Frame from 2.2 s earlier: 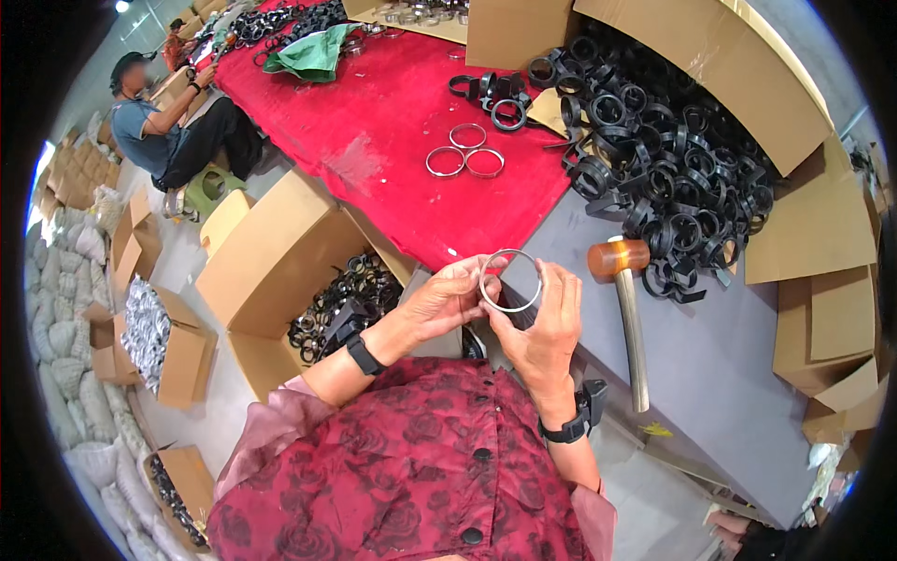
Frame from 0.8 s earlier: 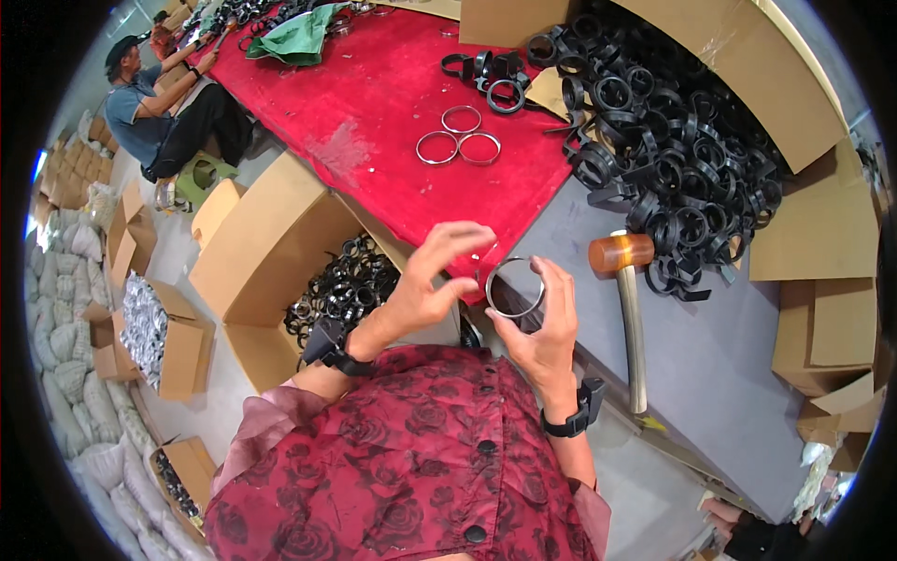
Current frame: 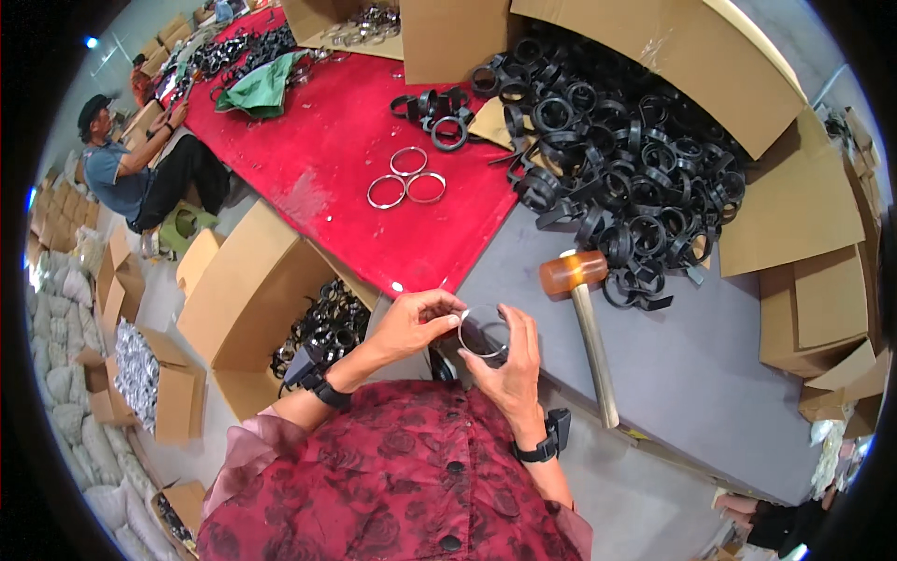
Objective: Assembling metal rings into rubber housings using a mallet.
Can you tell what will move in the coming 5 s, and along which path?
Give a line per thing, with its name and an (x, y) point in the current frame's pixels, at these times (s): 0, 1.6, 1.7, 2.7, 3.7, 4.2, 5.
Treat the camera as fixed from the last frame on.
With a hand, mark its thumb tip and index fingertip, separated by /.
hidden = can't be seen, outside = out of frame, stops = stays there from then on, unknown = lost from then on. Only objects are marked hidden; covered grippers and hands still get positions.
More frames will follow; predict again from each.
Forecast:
silver metal ring: (484, 332) (438, 382) (438, 382) (421, 355) (425, 348) (429, 340) (433, 333)
black rubber housing: hidden (435, 387) (435, 387) (419, 357) (423, 349) (427, 342) (431, 336)
left hand: (455, 317)/(461, 303) (408, 386)/(431, 373) (408, 393)/(432, 374) (402, 332)/(425, 338) (396, 330)/(424, 329) (405, 339)/(422, 327) (410, 335)/(420, 327)
right hand: (469, 351)/(506, 305) (434, 411)/(446, 352) (434, 410)/(446, 352) (424, 382)/(424, 324) (427, 374)/(431, 314) (426, 371)/(434, 307) (454, 331)/(448, 312)

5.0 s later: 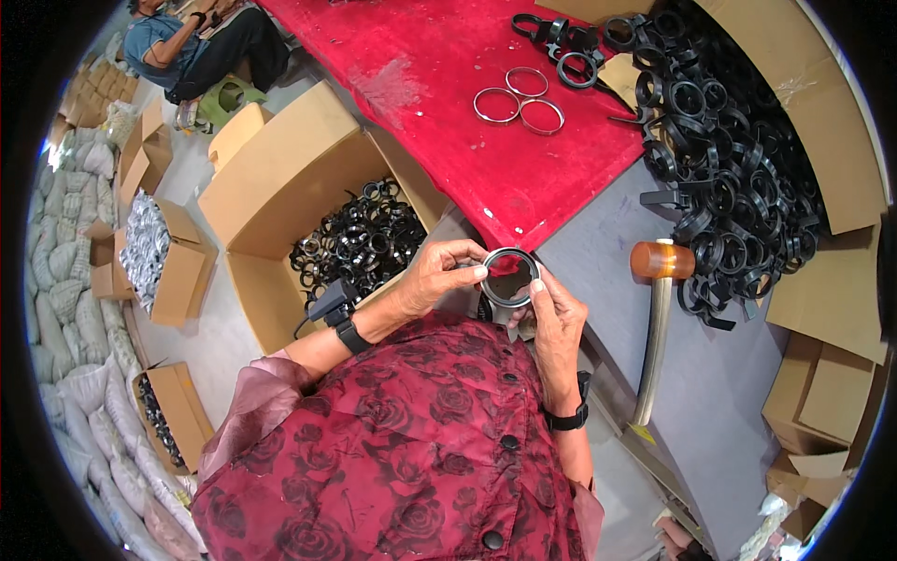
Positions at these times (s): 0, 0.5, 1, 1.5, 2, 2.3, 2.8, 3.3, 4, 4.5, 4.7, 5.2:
orange-headed mallet: (662, 292) (661, 289) (669, 245) (662, 189) (760, 380) (746, 241) (785, 219) (569, 200) (575, 278) (660, 280) (743, 299) (611, 264)
silver metal ring: (509, 276) (515, 229) (524, 225) (528, 225) (526, 223) (522, 224) (525, 224) (526, 221) (524, 219) (520, 221) (522, 223) (415, 250)
black rubber housing: (506, 279) (511, 232) (520, 228) (522, 229) (521, 227) (519, 227) (519, 227) (521, 224) (519, 223) (515, 225) (517, 227) (408, 250)
left hand: (485, 272)/(493, 264) (495, 249)/(483, 233) (495, 262)/(488, 236) (505, 266)/(489, 243) (504, 264)/(485, 241) (501, 260)/(482, 241) (499, 256)/(483, 236) (500, 252)/(485, 230) (502, 253)/(484, 233) (497, 251)/(481, 231) (495, 254)/(481, 235) (384, 241)/(382, 228)
right hand: (536, 282)/(529, 258) (647, 345)/(675, 327) (610, 350)/(673, 301) (603, 312)/(648, 257) (620, 361)/(637, 355) (650, 332)/(669, 328) (643, 292)/(670, 282) (598, 298)/(617, 282) (583, 361)/(600, 349) (598, 352)/(616, 346) (629, 330)/(647, 329) (599, 349)/(614, 339)

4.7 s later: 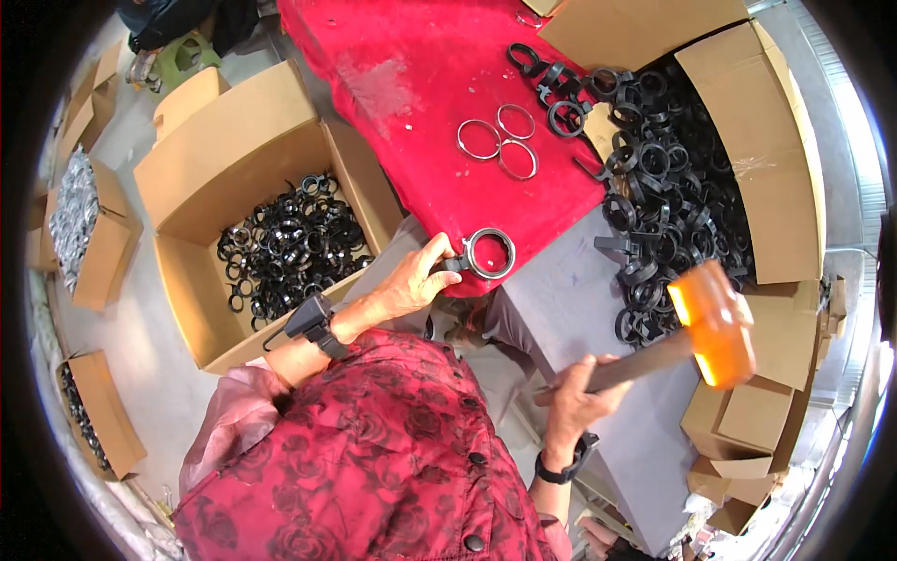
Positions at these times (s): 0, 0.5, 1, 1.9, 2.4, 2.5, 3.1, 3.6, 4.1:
orange-headed mallet: (684, 341) (562, 297) (582, 312) (591, 316) stops
silver metal ring: (489, 252) (375, 264) hidden hidden hidden hidden hidden hidden hidden
black rubber housing: (484, 255) (367, 263) hidden hidden hidden hidden hidden hidden hidden
silver metal ring: (478, 139) (478, 139) (477, 142) (525, 309) (528, 306) (524, 300) (529, 312) (527, 316) (510, 313)
left hand: (461, 279)/(446, 258) (344, 251)/(342, 236) (462, 164)/(465, 146) (499, 262)/(512, 279) (501, 295)/(501, 290) (500, 304)/(502, 300) (487, 324)/(511, 311) (490, 303)/(502, 286) (485, 288)/(520, 287)
right hand: (583, 359)/(598, 358) (547, 371)/(560, 363) (566, 381)/(584, 369) (493, 328)/(557, 285) (488, 325)/(544, 285) (486, 328)/(541, 282) (489, 330)/(536, 285) (488, 320)/(554, 305) (482, 326)/(535, 299)

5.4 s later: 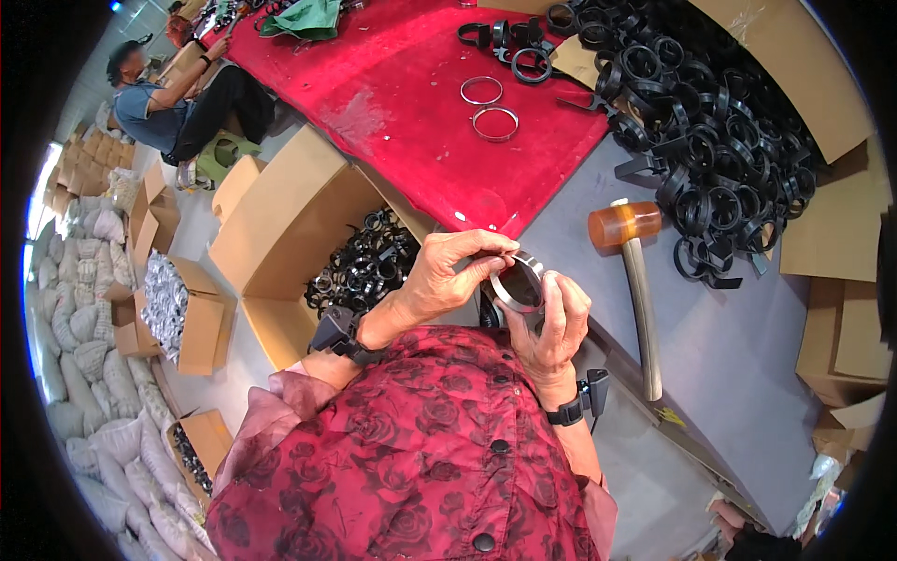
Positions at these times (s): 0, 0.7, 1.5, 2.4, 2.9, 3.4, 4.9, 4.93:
silver metal ring: (517, 280) (541, 299) (584, 303) (483, 270) (466, 270) (476, 269) (461, 279) (462, 279)
black rubber housing: hidden hidden (658, 122) (483, 269) (462, 269) (472, 270) (459, 279) (459, 280)
left hand: (499, 261)/(515, 245) (549, 269)/(556, 252) (615, 138)/(606, 127) (434, 263)/(456, 251) (419, 260)/(442, 253) (426, 258)/(441, 256) (432, 281)/(445, 272) (432, 280)/(445, 271)
right hand: (504, 298)/(546, 276) (521, 315)/(570, 274) (554, 321)/(610, 282) (460, 297)/(513, 236) (446, 293)/(490, 235) (452, 295)/(496, 236) (448, 306)/(481, 242) (447, 306)/(481, 242)

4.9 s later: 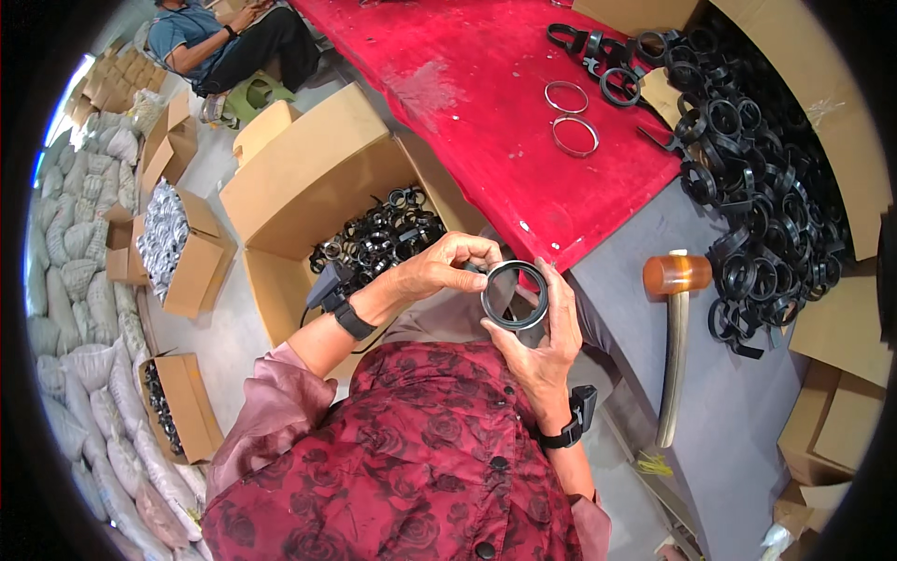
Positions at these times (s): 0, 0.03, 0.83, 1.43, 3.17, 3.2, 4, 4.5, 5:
orange-headed mallet: (678, 304) (678, 304) (678, 304) (678, 304) (677, 303) (678, 303) (610, 287) (589, 219) (735, 239)
silver metal ring: (514, 295) (514, 295) (517, 287) (513, 303) (534, 234) (537, 232) (559, 233) stops
black rubber housing: (512, 295) (512, 295) (514, 287) (505, 315) (530, 237) (533, 235) (554, 238) stops
left hand: (487, 292)/(495, 281) (486, 291)/(494, 281) (487, 291)/(492, 273) (480, 322)/(486, 290) (505, 242)/(493, 230) (510, 244)/(497, 231) (526, 267)/(519, 247) stops
right hand: (490, 319)/(547, 262) (489, 319)/(546, 262) (507, 312)/(552, 259) (533, 312)/(546, 306) (664, 351)/(694, 324) (663, 353)/(693, 325) (607, 380)/(654, 346) (591, 335)/(622, 261) (637, 358)/(706, 308)

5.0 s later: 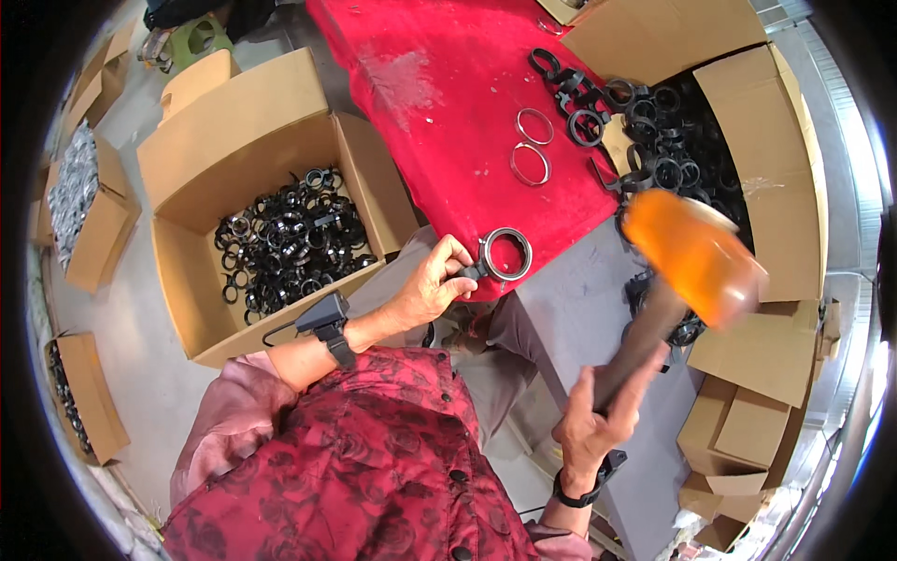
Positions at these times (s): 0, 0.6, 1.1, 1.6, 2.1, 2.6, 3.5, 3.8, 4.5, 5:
orange-headed mallet: (673, 292) (589, 256) (679, 330) (563, 305) (624, 241) (627, 301) (619, 345) stops
silver metal ring: (506, 254) (509, 258) (511, 255) (506, 254) (508, 259) (460, 275) hidden hidden hidden hidden
black rubber housing: (500, 257) (503, 261) (505, 258) (500, 256) (502, 260) (453, 274) hidden hidden hidden hidden
silver metal ring: (530, 164) (530, 164) (530, 164) (530, 164) (530, 164) (530, 164) (551, 224) (555, 303) (535, 324) (536, 312)
left hand: (473, 283)/(463, 266) (477, 281)/(466, 266) (477, 282)/(467, 265) (474, 280)/(465, 263) (470, 277)/(465, 260) (426, 265)/(417, 257) (530, 221)/(529, 226) (524, 321)/(530, 321) (513, 290)/(517, 290) (519, 289)/(519, 283)
right hand: (578, 374)/(644, 341) (556, 354)/(602, 301) (560, 398)/(621, 371) (530, 389)/(572, 350) (561, 349)/(616, 301) (578, 382)/(624, 344) (585, 386)/(629, 362) (555, 323)/(569, 284) (509, 335)/(574, 297) (511, 330)/(572, 298)

